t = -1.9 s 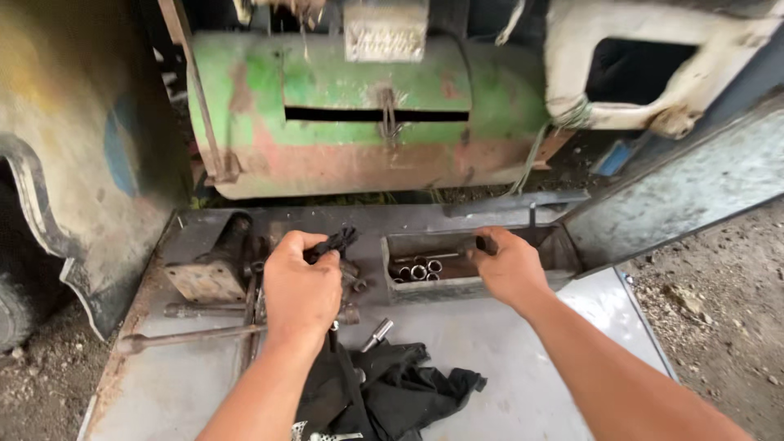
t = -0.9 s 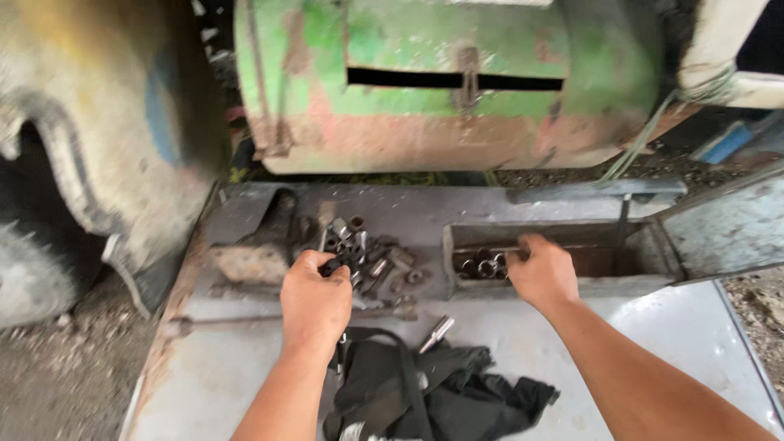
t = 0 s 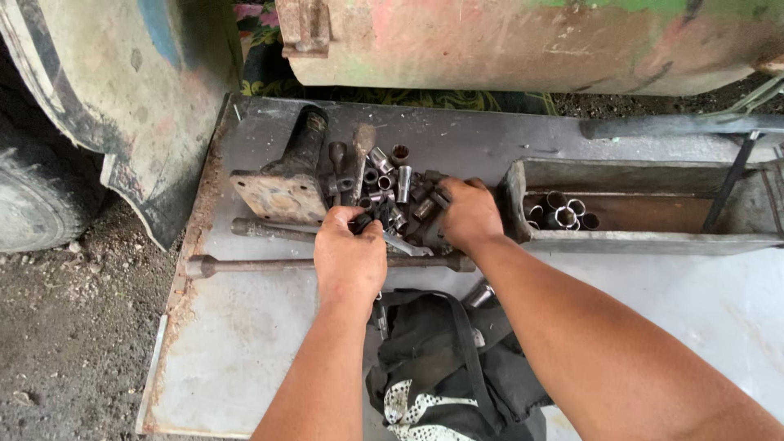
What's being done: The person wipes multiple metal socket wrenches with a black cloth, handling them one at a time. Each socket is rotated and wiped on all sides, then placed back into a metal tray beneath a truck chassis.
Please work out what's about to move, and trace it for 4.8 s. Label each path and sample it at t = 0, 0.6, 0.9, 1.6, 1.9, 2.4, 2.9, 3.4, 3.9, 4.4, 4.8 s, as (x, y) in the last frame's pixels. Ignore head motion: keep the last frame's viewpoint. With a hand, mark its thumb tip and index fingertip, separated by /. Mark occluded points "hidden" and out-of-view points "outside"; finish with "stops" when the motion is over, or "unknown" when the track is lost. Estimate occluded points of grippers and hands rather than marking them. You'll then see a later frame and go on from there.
black cloth: (361, 223) (567, 81) outside outside hidden hidden hidden outside hidden hidden hidden
dull gray metal socket: (440, 196) (588, 73) (622, 64) outside outside hidden hidden hidden hidden hidden hidden
left hand: (375, 227)/(364, 220) (580, 91)/(553, 59) outside outside unknown
right hand: (450, 215)/(443, 183) (620, 97)/(577, 63) outside outside outside unknown

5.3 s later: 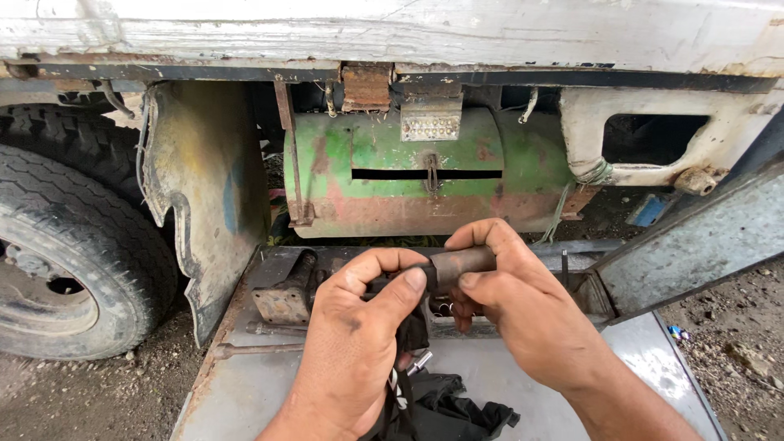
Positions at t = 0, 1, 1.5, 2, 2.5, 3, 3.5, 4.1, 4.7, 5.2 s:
black cloth: (404, 292) (402, 285) (410, 302) (390, 282) (412, 299) (408, 307) (414, 302) (390, 273) (391, 278) (394, 280)
dull gray metal socket: (461, 266) (461, 254) (453, 281) (454, 264) (458, 278) (456, 282) (459, 271) (449, 260) stops
left hand: (421, 275)/(426, 267) (426, 285)/(424, 274) (432, 296)/(428, 289) (422, 282)/(420, 276) (443, 295)/(436, 291) (438, 300)/(434, 294) (445, 291)/(440, 282) (421, 277)/(422, 267) (422, 280)/(421, 276) (423, 273)/(417, 265)
right hand: (469, 276)/(450, 255) (471, 251)/(456, 235) (469, 251)/(468, 281) (477, 265)/(449, 255) (478, 253)/(452, 256) (481, 245)/(463, 279) (479, 247)/(458, 274) (488, 257)/(467, 262) (486, 258)/(465, 268) (475, 260)/(455, 246)

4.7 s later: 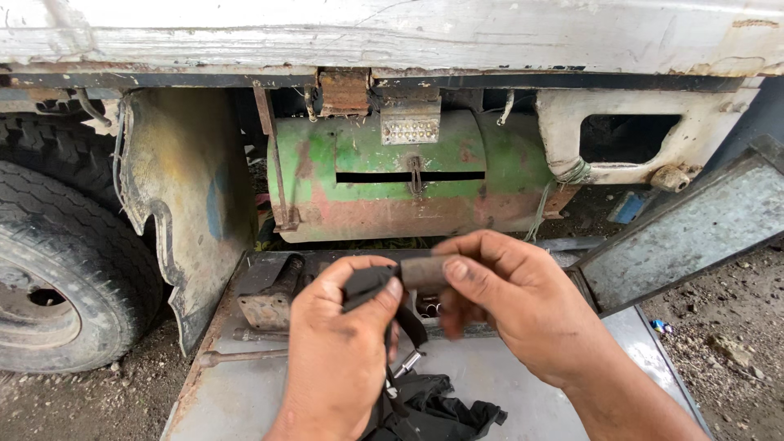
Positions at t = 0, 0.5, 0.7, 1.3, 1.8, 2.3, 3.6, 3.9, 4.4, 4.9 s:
left hand: (400, 285)/(399, 281) (400, 278)/(394, 270) (398, 281)/(394, 264) (397, 283)/(394, 262) (405, 291)/(405, 275) (396, 289)/(398, 275) (400, 284)/(399, 277) (400, 281)/(399, 273) (402, 279)/(403, 270) (399, 272)/(401, 266)
right hand: (461, 261)/(443, 271) (451, 264)/(432, 250) (453, 279)/(433, 254) (449, 278)/(431, 251) (456, 253)/(437, 253) (455, 276)/(436, 272) (459, 256)/(440, 265) (454, 261)/(443, 261) (453, 257)/(434, 270) (446, 263)/(432, 274)

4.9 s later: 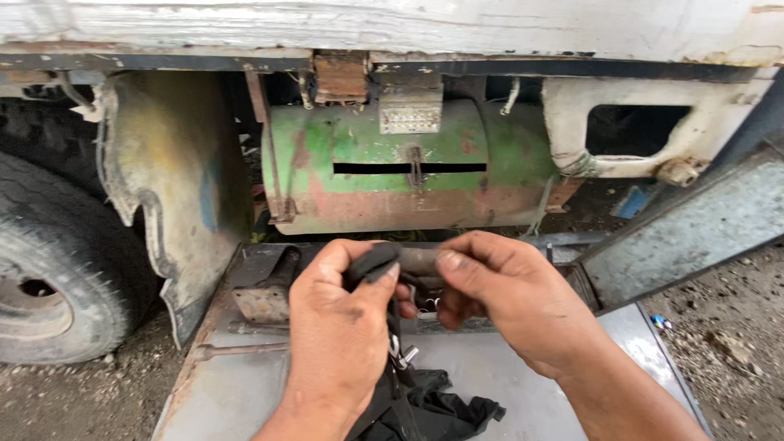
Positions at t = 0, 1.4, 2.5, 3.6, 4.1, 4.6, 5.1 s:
black cloth: (371, 263) (382, 266) (416, 263) (436, 284) (425, 278) (435, 294) (429, 287)
dull gray metal socket: (420, 261) (429, 252) (449, 255) (435, 248) (438, 244) (464, 237) (455, 242)
left hand: (400, 265)/(402, 259) (392, 279)/(396, 275) (402, 268)/(406, 262) (422, 278)/(413, 266) (415, 277)/(414, 270) (424, 283)/(418, 253) (430, 277)/(435, 267)
right hand: (449, 256)/(434, 268) (455, 250)/(434, 247) (463, 264)/(446, 251) (451, 269)/(437, 238) (450, 261)/(438, 241) (478, 229)/(472, 218) (482, 239)/(478, 223)

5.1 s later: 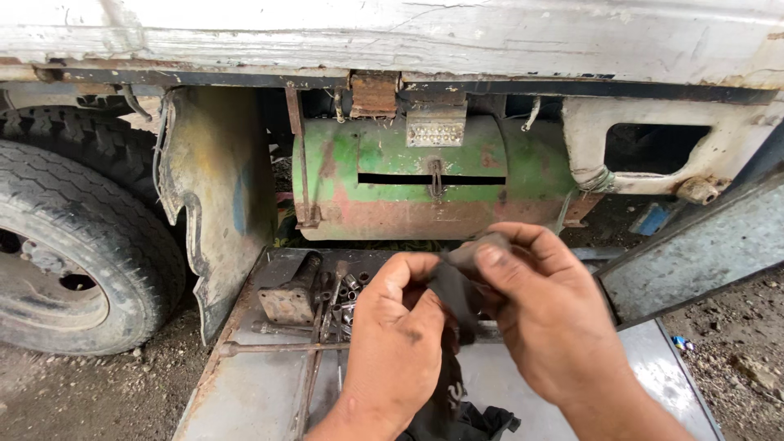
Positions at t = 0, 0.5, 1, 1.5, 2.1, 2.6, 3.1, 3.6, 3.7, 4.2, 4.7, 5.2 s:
black cloth: (451, 294) (453, 303) (453, 310) (423, 294) (432, 293) (436, 292) (433, 292) (427, 287) (431, 292) (415, 286) stops
dull gray metal socket: (475, 254) (473, 255) (475, 256) (471, 263) (467, 265) (464, 264) (461, 267) (461, 267) (465, 270) (460, 269) stops
left hand: (452, 285)/(456, 276) (440, 287)/(442, 282) (441, 278)/(437, 265) (440, 284)/(437, 279) (425, 279)/(432, 259) (442, 282)/(435, 266) (436, 285)/(437, 265) (430, 282)/(434, 262) (432, 288)/(436, 269) (432, 284)/(429, 274) (445, 287)/(439, 269) (434, 277)/(434, 259)
right hand: (501, 252)/(496, 237) (496, 252)/(488, 235) (494, 251)/(486, 231) (490, 259)/(481, 245) (481, 263)/(473, 249) (493, 255)/(475, 254) (485, 253)/(469, 267) (492, 254)/(468, 271) (490, 246)/(462, 268) (483, 257)/(462, 252) stops

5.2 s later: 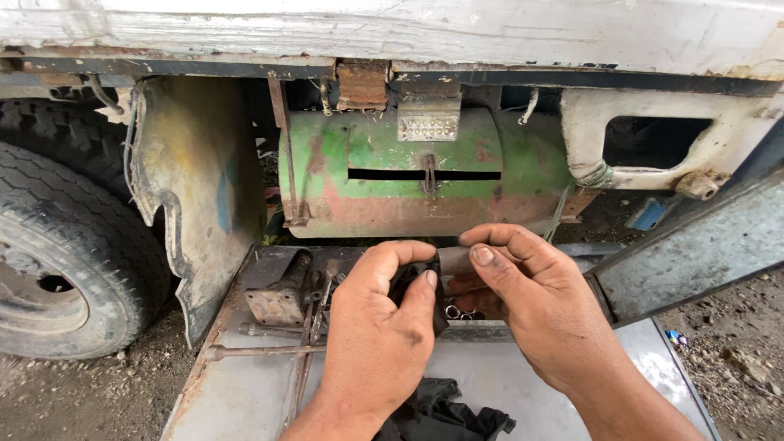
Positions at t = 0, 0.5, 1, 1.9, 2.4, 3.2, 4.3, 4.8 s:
black cloth: (414, 282) (428, 307) (422, 298) (427, 305) (450, 266) (446, 270) (482, 285) (452, 300)
dull gray metal socket: (458, 261) (461, 273) (459, 257) (458, 275) (480, 246) (466, 252) (497, 262) (462, 288)
left hand: (429, 275)/(429, 256) (433, 284)/(438, 277) (427, 282)/(428, 264) (430, 289)/(433, 277) (452, 246)/(452, 232) (446, 248)/(444, 242) (471, 263)/(476, 259) (438, 289)/(443, 285)
right hand: (481, 250)/(461, 246) (483, 246)/(462, 257) (476, 255)/(453, 249) (482, 250)/(459, 269) (486, 246)/(472, 242) (483, 242)/(468, 245) (508, 261)/(501, 266) (471, 291)/(459, 282)

